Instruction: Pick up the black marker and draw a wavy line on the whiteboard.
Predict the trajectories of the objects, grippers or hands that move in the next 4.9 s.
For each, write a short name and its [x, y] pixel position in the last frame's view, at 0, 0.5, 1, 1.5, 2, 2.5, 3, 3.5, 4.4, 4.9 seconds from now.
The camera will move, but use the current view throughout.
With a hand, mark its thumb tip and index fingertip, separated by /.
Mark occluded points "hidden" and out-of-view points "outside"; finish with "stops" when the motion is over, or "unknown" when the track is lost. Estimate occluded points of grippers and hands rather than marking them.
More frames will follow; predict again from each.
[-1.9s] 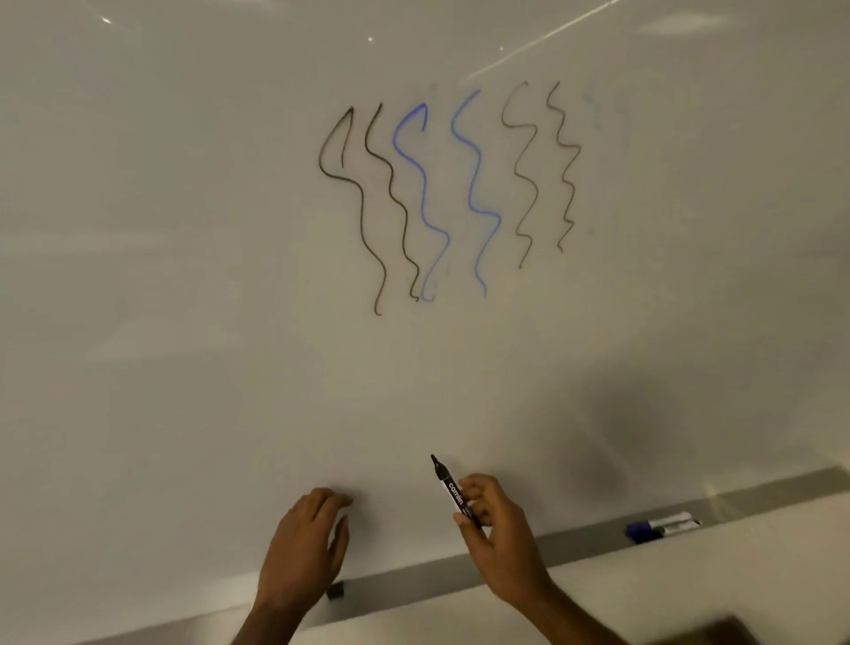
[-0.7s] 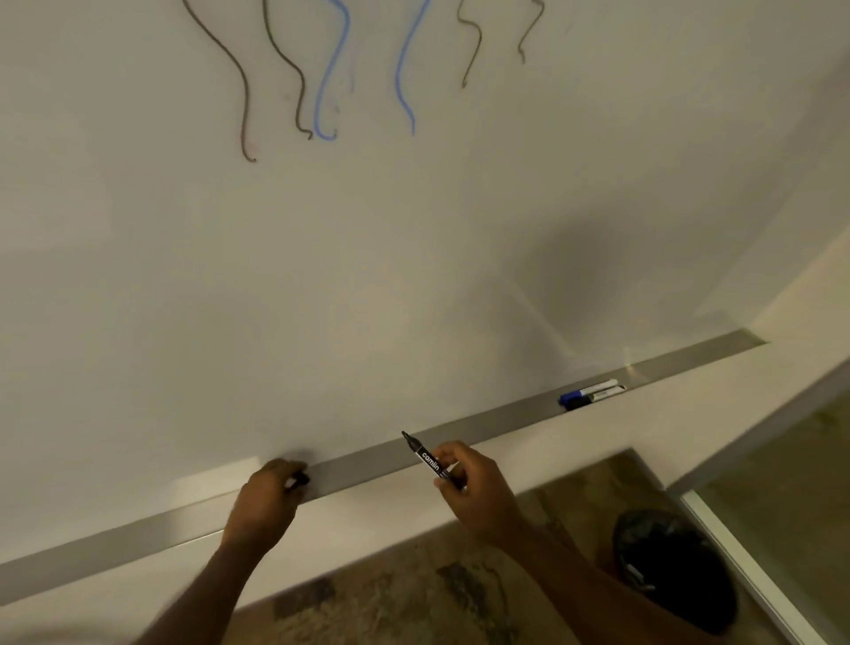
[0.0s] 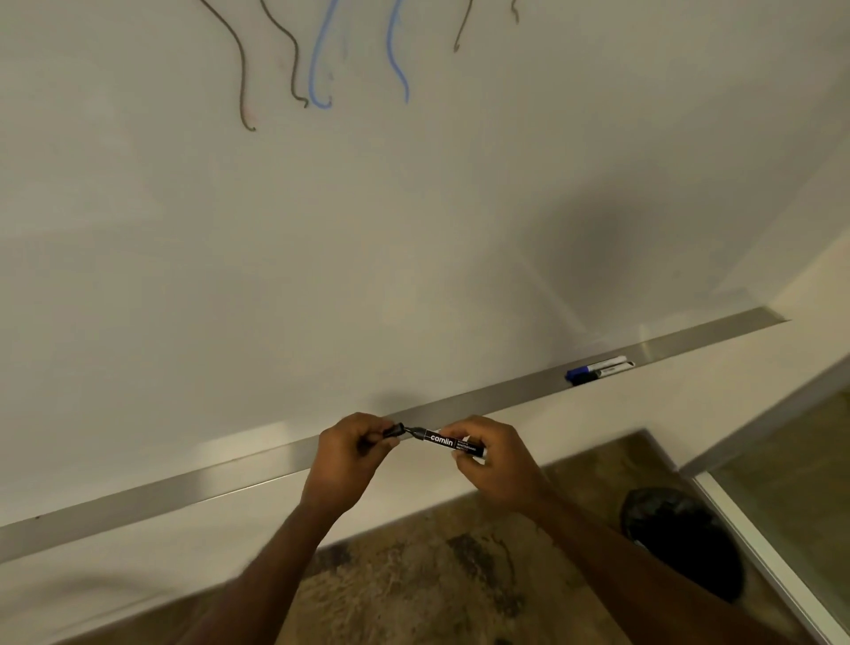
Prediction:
black marker: [446, 442] [459, 420] [469, 425] [498, 447] [501, 402] [490, 406] [499, 401] [491, 404] stops
black marker cap: [392, 431] [407, 421] [429, 428] hidden hidden hidden hidden hidden hidden hidden
white marker with blue cap: [596, 367] [596, 367] [596, 367] [596, 367] [596, 367] [596, 367] [596, 367] [590, 369] [574, 355] [557, 368]
left hand: [394, 441]/[396, 427] [415, 423]/[428, 411] [427, 433]/[442, 418] [475, 449]/[484, 446] [480, 406]/[482, 406] [466, 412]/[470, 410] [470, 400]/[469, 398] [549, 376]/[549, 378] [565, 367]/[561, 362] [533, 375]/[535, 371]
right hand: [456, 450]/[442, 431] [457, 422]/[453, 408] [462, 428]/[461, 413] [499, 448]/[497, 439] [509, 405]/[504, 400] [500, 405]/[496, 404] [511, 394]/[509, 390] [604, 355]/[599, 358] [580, 356]/[576, 357] [610, 365]/[598, 363]

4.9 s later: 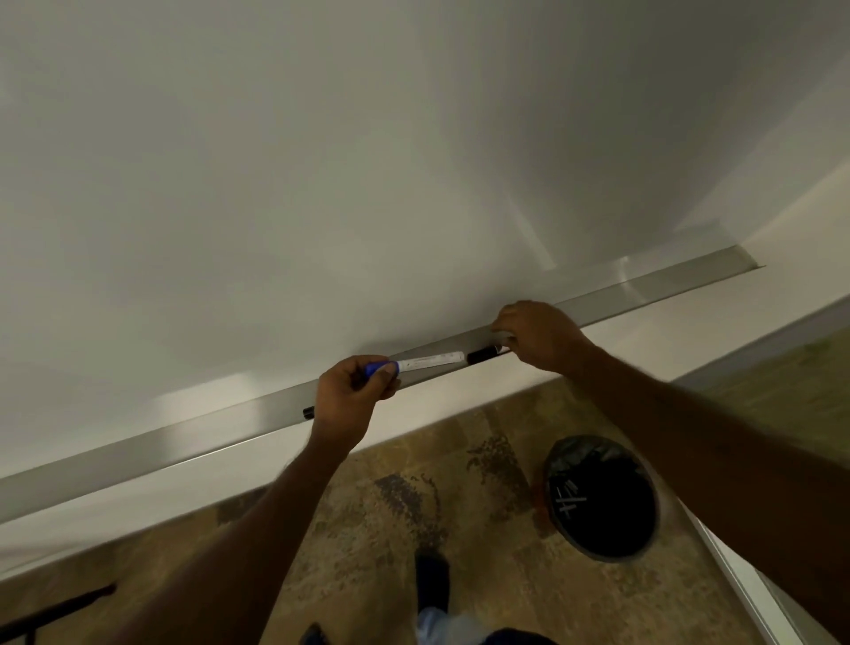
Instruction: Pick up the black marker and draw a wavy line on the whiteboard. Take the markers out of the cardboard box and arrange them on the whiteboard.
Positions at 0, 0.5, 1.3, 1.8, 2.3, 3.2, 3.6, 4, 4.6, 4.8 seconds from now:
white marker with blue cap: [414, 363] [356, 386] [214, 440] [223, 443] [190, 462] [190, 462] [190, 462] [190, 462] hidden hidden
white marker with black cap: [494, 351] [466, 346] [292, 397] [257, 409] [222, 427] [197, 440] [219, 438] [219, 438] hidden hidden
left hand: [389, 369]/[391, 363] [328, 396]/[332, 386] [197, 443]/[198, 435] [201, 451]/[210, 440] [153, 500]/[152, 481] [136, 523]/[129, 495] outside outside outside outside
right hand: [513, 340]/[501, 335] [470, 348]/[469, 345] [301, 397]/[295, 391] [267, 409]/[261, 404] [229, 427]/[222, 424] [185, 453]/[194, 433] [12, 632]/[14, 545] outside outside outside

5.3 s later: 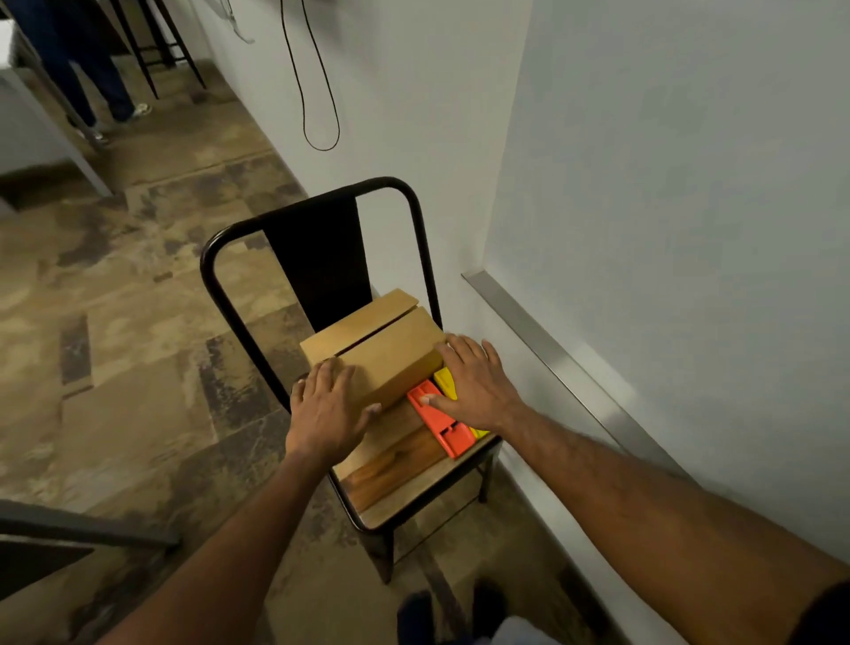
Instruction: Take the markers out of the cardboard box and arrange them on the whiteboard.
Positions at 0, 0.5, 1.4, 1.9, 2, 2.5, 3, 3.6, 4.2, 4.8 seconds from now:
blue Camlin marker: hidden hidden [391, 361] [391, 361] [391, 361] [391, 361] [391, 361] [391, 361] [376, 370] [376, 360]
left hand: [378, 401]/[349, 364] [363, 395]/[340, 354] [370, 392]/[361, 373] [380, 388]/[326, 322] [383, 372]/[321, 320] [379, 364]/[322, 358] [331, 351]/[293, 332] [304, 361]/[273, 345] [316, 358]/[281, 343] [317, 359]/[280, 344]
right hand: [423, 394]/[436, 340] [409, 361]/[416, 310] [423, 370]/[420, 349] [395, 347]/[405, 307] [396, 334]/[404, 304] [436, 292]/[443, 277] [430, 314]/[417, 308] [400, 368]/[385, 351] [392, 377]/[391, 369] [397, 371]/[393, 366]

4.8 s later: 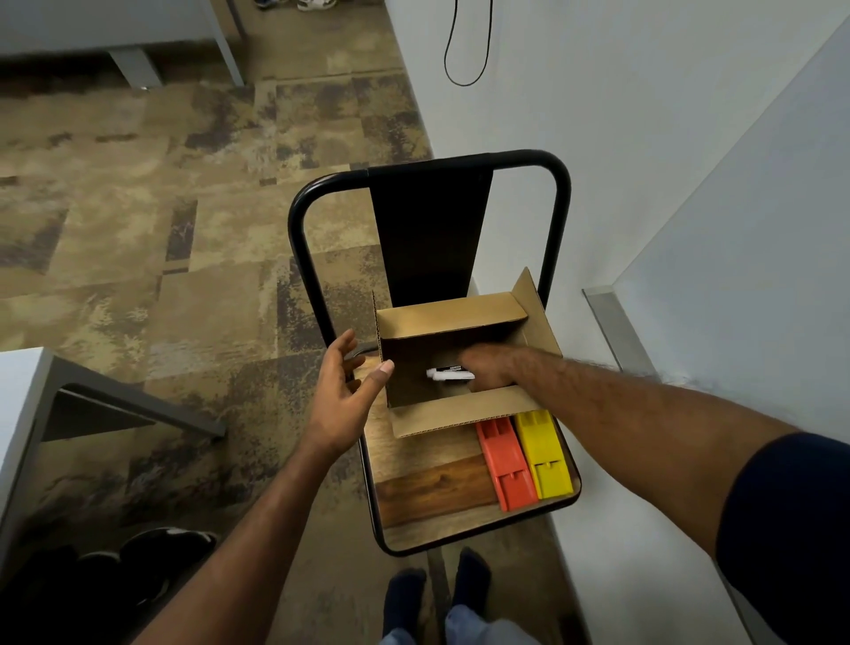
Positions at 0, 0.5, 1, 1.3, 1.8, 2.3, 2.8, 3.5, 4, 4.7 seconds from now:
blue Camlin marker: hidden hidden [518, 379] [511, 472] [566, 570] outside outside hidden hidden hidden
blue Camlin marker: [450, 372] [442, 355] [504, 366] [491, 456] [536, 533] [669, 632] outside hidden hidden hidden
blue Camlin marker: [453, 378] [445, 362] [484, 369] [472, 471] [518, 546] outside outside hidden hidden hidden
left hand: [388, 364]/[352, 327] [388, 361]/[351, 323] [413, 355]/[414, 328] [480, 372]/[495, 402] [530, 424]/[552, 426] [632, 511]/[646, 496] outside outside outside outside
right hand: [470, 385]/[467, 376] [466, 361]/[450, 354] [483, 347]/[465, 328] [468, 426]/[443, 408] [531, 483]/[498, 468] [707, 630]/[691, 597] outside outside outside unknown

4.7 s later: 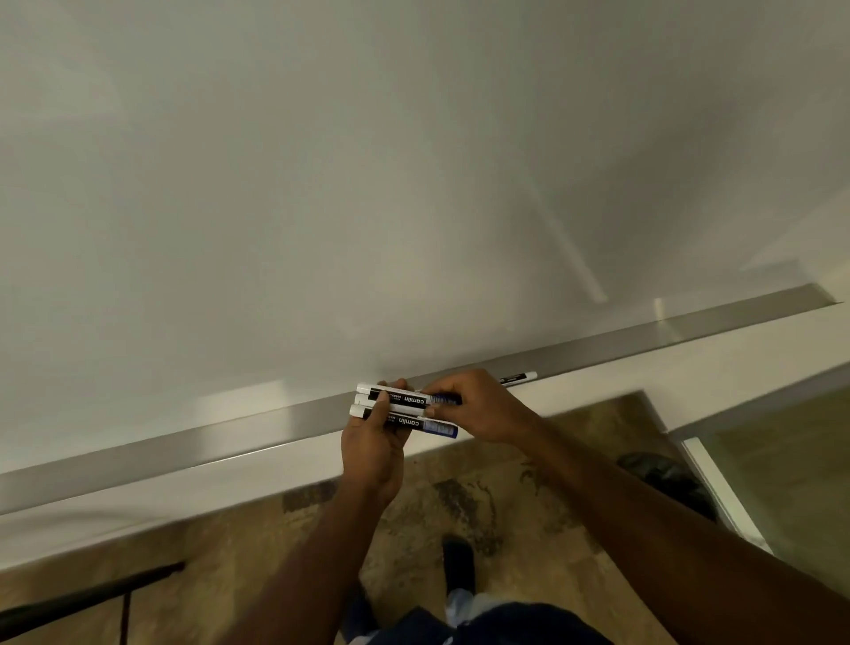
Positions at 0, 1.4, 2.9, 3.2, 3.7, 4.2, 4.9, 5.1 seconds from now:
blue Camlin marker: [412, 396] [516, 341] [496, 366] stops
blue Camlin marker: [396, 408] [406, 421] [408, 403] [425, 380] [437, 364] [405, 374] [387, 389] [386, 390]
blue Camlin marker: [404, 422] [405, 433] [406, 416] [402, 425] [364, 443] [354, 447] [345, 447] [346, 445]
left hand: [383, 397]/[389, 384] [380, 415]/[386, 402] [388, 396]/[392, 382] [379, 404]/[385, 392] [343, 424]/[343, 408] [334, 426]/[333, 412] stops
right hand: [425, 407]/[418, 395] [510, 348]/[516, 333] [423, 405]/[417, 397] [438, 388]/[431, 382] [445, 372]/[442, 359] [409, 379]/[399, 361] [406, 402]/[394, 387] [408, 401]/[394, 385]

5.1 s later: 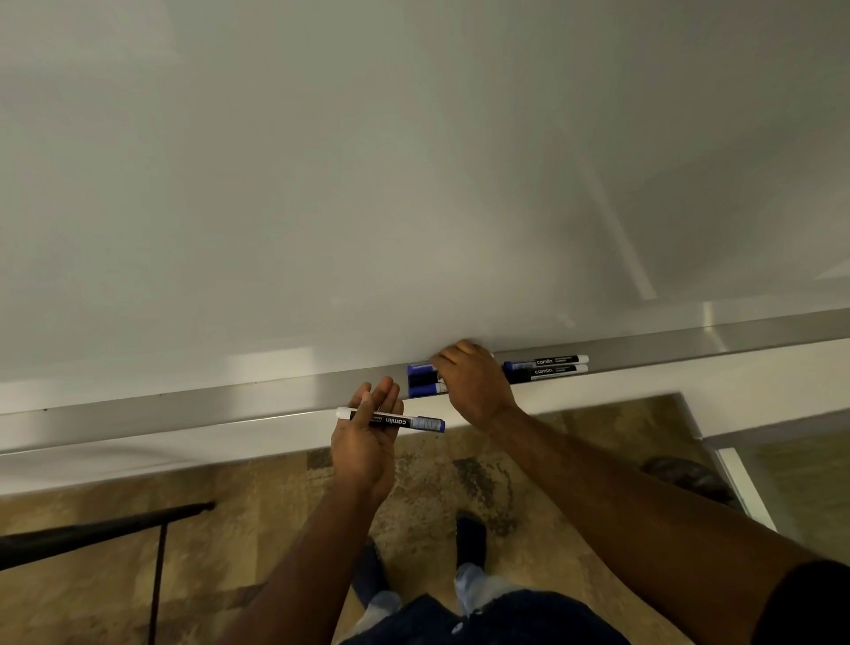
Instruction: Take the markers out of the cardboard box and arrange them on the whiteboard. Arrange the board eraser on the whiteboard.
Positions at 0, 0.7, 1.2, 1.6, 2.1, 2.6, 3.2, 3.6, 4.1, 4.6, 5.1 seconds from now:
blue Camlin marker: [430, 368] [464, 361] [464, 361] [464, 361] [464, 361] [463, 360] [460, 366] [451, 358] stops
blue Camlin marker: [390, 420] [443, 388] [559, 345] [532, 353] [556, 346] [557, 352] [559, 352] [545, 352] [545, 352] [545, 352] hidden
left hand: [371, 400]/[371, 385] [423, 374]/[429, 360] [444, 377]/[439, 372] [467, 396]/[466, 373] [450, 404]/[450, 371] [442, 397]/[447, 368] [439, 401]/[447, 373] [441, 400]/[442, 372] [333, 441]/[323, 402] [165, 567]/[121, 532] outside
right hand: [450, 381]/[438, 364] [475, 389]/[471, 386] [563, 332]/[560, 314] [537, 357]/[531, 342] [528, 366]/[514, 351] [526, 371]/[517, 350] [524, 374]/[519, 358] [515, 380]/[515, 371] [391, 435]/[396, 396] [224, 563]/[204, 468] outside

